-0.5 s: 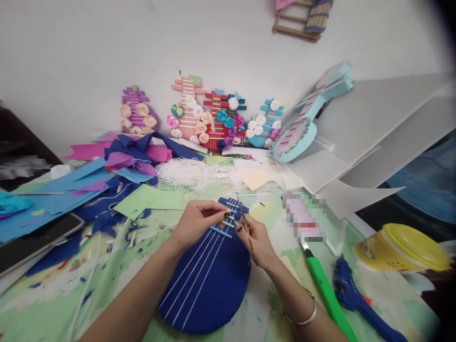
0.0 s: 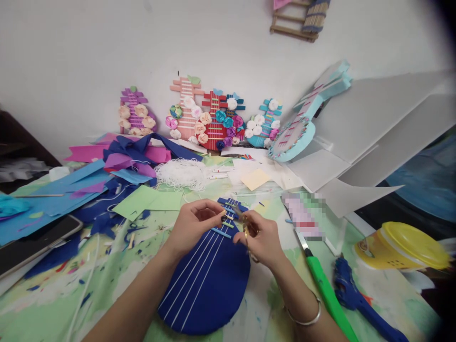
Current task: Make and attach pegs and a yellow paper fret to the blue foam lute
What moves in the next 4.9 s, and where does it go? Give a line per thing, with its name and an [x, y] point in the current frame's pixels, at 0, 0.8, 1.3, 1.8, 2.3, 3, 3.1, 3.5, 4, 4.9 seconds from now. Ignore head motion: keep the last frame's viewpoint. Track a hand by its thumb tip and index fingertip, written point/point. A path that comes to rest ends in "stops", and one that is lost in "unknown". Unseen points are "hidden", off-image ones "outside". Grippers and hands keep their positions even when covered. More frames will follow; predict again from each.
gold scissors: [245, 231] [237, 229] [245, 227] [237, 233] [236, 234] [265, 216] [262, 217] [261, 226] stops
rolled yellow paper stick: hidden hidden [224, 218] hidden hidden [213, 218] [211, 220] [212, 247] [210, 245] [204, 242]
left hand: [226, 217]/[224, 213] [228, 222]/[227, 221] [228, 217]/[222, 215] [227, 218]/[220, 219] [225, 220]/[218, 221] [212, 218]/[218, 221] [212, 221]/[218, 225] [207, 224]/[209, 216] [210, 252]/[201, 222] [210, 254]/[195, 226]
right hand: [234, 230]/[242, 222] [227, 239]/[236, 232] [232, 232]/[242, 231] [226, 243]/[237, 242] [223, 242]/[230, 237] [267, 219]/[263, 215] [255, 221]/[251, 214] [213, 248]/[209, 237] [212, 246]/[210, 240] [214, 253]/[210, 259]

